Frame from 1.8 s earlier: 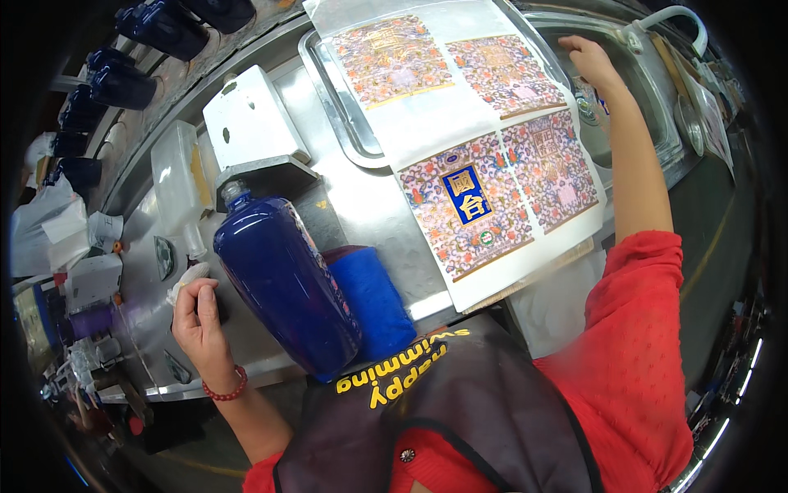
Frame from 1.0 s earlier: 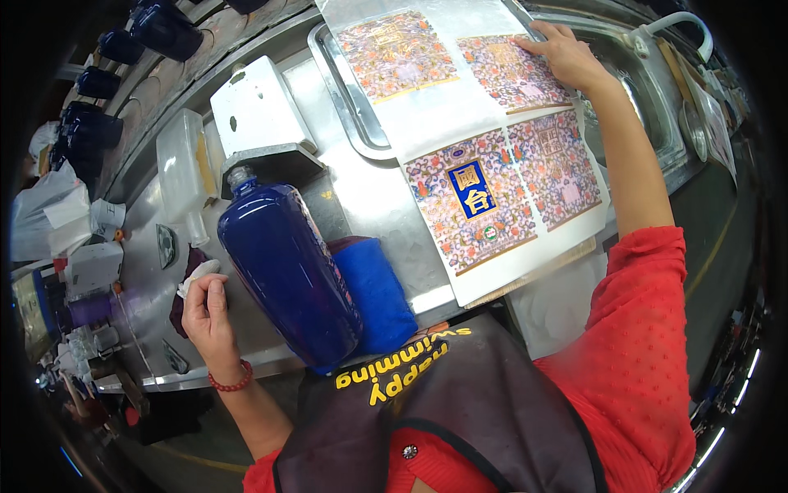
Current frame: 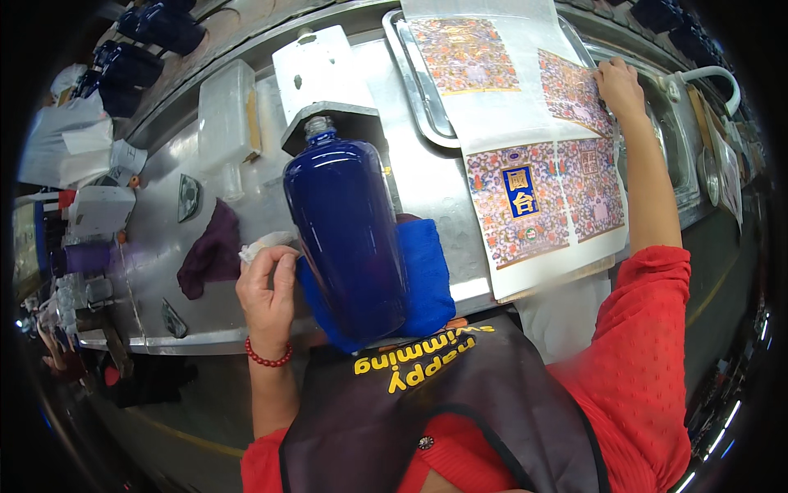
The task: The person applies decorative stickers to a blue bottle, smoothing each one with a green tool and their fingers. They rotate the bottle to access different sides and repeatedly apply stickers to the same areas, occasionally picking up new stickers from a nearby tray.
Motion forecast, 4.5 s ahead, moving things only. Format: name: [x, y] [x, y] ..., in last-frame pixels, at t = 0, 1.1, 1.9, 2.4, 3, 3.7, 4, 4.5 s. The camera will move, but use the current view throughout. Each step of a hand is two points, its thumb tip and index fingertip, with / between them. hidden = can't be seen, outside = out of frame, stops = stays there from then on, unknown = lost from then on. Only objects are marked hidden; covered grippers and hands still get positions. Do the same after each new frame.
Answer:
dark blue bottle: [345, 234] [355, 228] [351, 230] [362, 222] stops
floral decal with gold characters: [575, 92] [576, 77] [551, 75] [553, 47] [400, 297] [373, 226] [376, 221] [370, 230]
green scraper tool: hidden hidden hidden [625, 29] [578, 287] hidden hidden hidden
left hand: [286, 256]/[292, 257] [379, 316]/[317, 251] [379, 313]/[316, 256] [381, 318]/[317, 254] [259, 304]/[277, 252] [287, 190]/[302, 190] [289, 182]/[301, 189] [344, 269]/[302, 192]
right hand: [597, 71]/[601, 68] [614, 40]/[621, 36] [555, 39]/[558, 35] [597, 9]/[608, 11] [536, 229]/[524, 220] [409, 154]/[424, 156] [406, 152]/[420, 152] [390, 239]/[379, 170]

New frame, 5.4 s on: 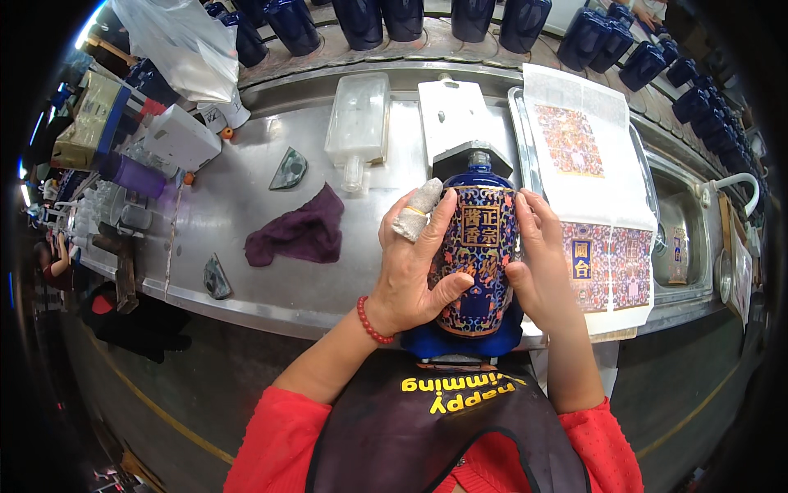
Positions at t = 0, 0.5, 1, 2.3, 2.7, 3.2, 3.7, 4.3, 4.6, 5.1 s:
dark blue bottle: [475, 249] [475, 248] [474, 247] [464, 248] [450, 256] [440, 258] [472, 248] [476, 245] stops
floral decal with gold characters: [477, 258] [475, 257] [475, 256] [472, 256] [460, 260] [453, 261] [475, 257] stops
floral decal with gold characters: [570, 141] [570, 141] [570, 141] [570, 141] [568, 144] [596, 159] stops
left hand: [476, 286]/[450, 196] [468, 287]/[448, 198] [464, 294]/[450, 200] [451, 305]/[429, 192] [433, 299]/[398, 197] [428, 302]/[394, 204] [460, 294]/[444, 199] [464, 295]/[449, 196] [461, 297]/[453, 197] [461, 304]/[457, 197]
right hand: [500, 265]/[517, 197] [501, 273]/[516, 202] [503, 280]/[515, 206] [558, 208]/[574, 163] [597, 174]/[592, 157] [615, 185]/[612, 166] [497, 276]/[513, 207] [501, 267]/[515, 197] [504, 278]/[518, 203] [495, 289]/[512, 207]

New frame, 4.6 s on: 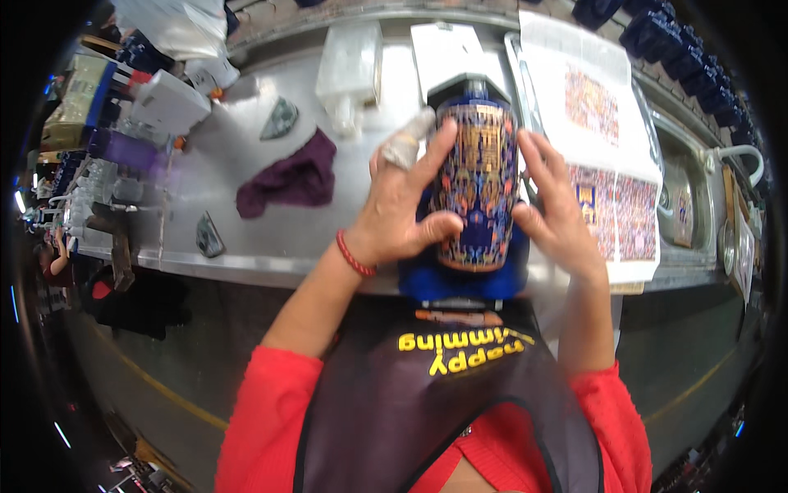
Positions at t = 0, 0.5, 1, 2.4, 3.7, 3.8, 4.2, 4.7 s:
floral decal with gold characters: [475, 184] [475, 186] [475, 190] [479, 185] [458, 187] [459, 185] [457, 186] [464, 185]
left hand: [462, 231]/[449, 128] [462, 240]/[453, 125] [462, 238]/[448, 126] [457, 257]/[447, 135] [461, 270]/[447, 185] [457, 269]/[443, 184] [459, 230]/[430, 136] [486, 199]/[461, 112]
right hand: [506, 211]/[518, 136] [498, 223]/[512, 139] [500, 215]/[515, 134] [499, 264]/[528, 140] [486, 270]/[543, 197] [487, 263]/[541, 191] [477, 274]/[519, 189] [477, 280]/[504, 188]

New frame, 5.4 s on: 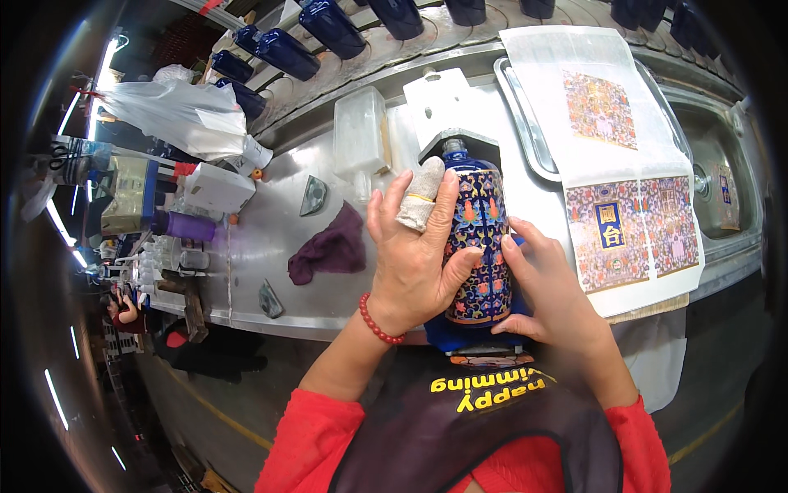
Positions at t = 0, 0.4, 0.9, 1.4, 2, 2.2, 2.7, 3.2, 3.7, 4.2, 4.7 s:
floral decal with gold characters: [463, 242] [461, 240] [457, 241] [457, 239] [456, 239] [456, 246] [462, 244] [463, 244] [460, 236] [488, 226] [482, 237]
left hand: [485, 255]/[452, 176] [479, 269]/[437, 176] [470, 326]/[463, 282] [465, 313]/[476, 295] [466, 319]/[474, 290] [454, 291]/[444, 226] [479, 268]/[462, 202] [479, 270]/[461, 201] [463, 305]/[466, 277] [479, 309]/[487, 274] [493, 292]/[424, 219]
right hand: [497, 326]/[500, 240] [500, 329]/[511, 238] [503, 332]/[504, 280] [505, 331]/[499, 284] [504, 334]/[500, 283] [496, 328]/[510, 253] [493, 323]/[502, 250] [495, 323]/[503, 249] [519, 311]/[544, 221] [527, 304]/[546, 215] [491, 245]/[477, 185]

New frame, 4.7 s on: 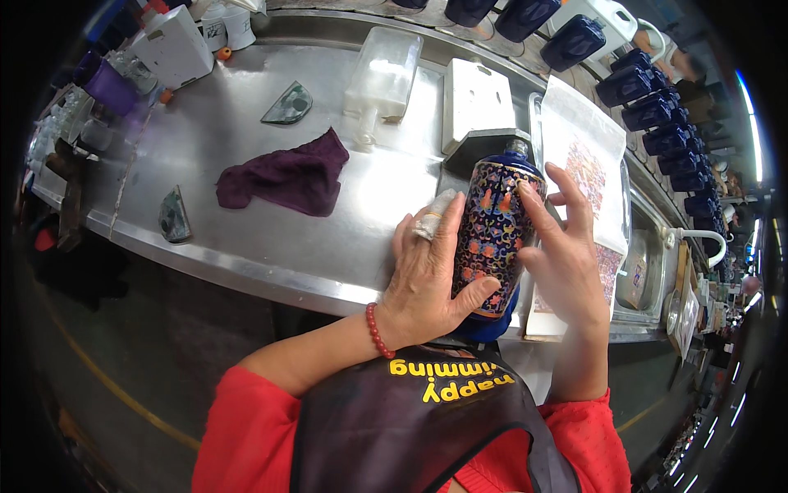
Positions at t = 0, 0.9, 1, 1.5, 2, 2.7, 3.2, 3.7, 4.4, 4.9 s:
dark blue bottle: [496, 232] [497, 228] [496, 232] [493, 235] [493, 234] [496, 232] [520, 245] [514, 234] [498, 228] [510, 199]
floral decal with gold characters: [510, 237] [510, 235] [508, 238] [511, 239] [511, 237] [510, 241] [509, 245] [504, 231] [495, 228] [516, 200]
left hand: [496, 289]/[455, 194] [501, 300]/[463, 197] [502, 301]/[464, 197] [463, 277]/[456, 204] [473, 299]/[460, 207] [467, 299]/[456, 209] [481, 320]/[486, 246] [462, 333]/[479, 282] [449, 329]/[470, 295] [486, 333]/[503, 272]
right hand: [513, 248]/[523, 191] [507, 237]/[517, 179] [510, 236]/[520, 178] [511, 297]/[542, 222] [493, 297]/[541, 220] [486, 304]/[534, 222] [535, 315]/[588, 252] [498, 303]/[519, 266] [491, 296]/[510, 260] [509, 285]/[527, 243]

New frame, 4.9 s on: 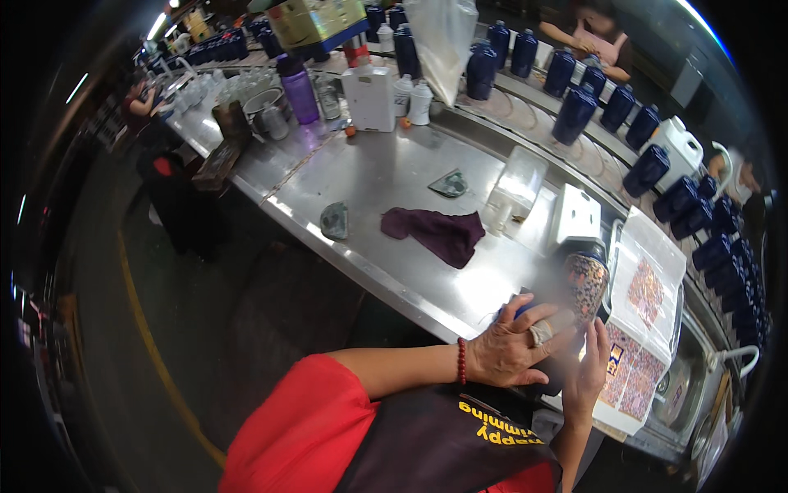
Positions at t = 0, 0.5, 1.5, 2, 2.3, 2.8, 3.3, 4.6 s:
dark blue bottle: [584, 281] [574, 299] stops
floral decal with gold characters: [587, 287] [577, 306] stops
left hand: [544, 382]/[569, 332] [557, 383]/[580, 349] [513, 356]/[493, 417] [517, 371]/[498, 420] [511, 380]/[494, 428] [473, 385]/[475, 438] [449, 436]/[449, 474] [729, 131]/[721, 136]
right hand: [570, 353]/[589, 324] [599, 359]/[602, 340] [522, 421]/[543, 403] [525, 424]/[543, 404] [523, 423]/[545, 406] [513, 433]/[530, 419] [492, 466]/[507, 454] [758, 275]/[757, 258]

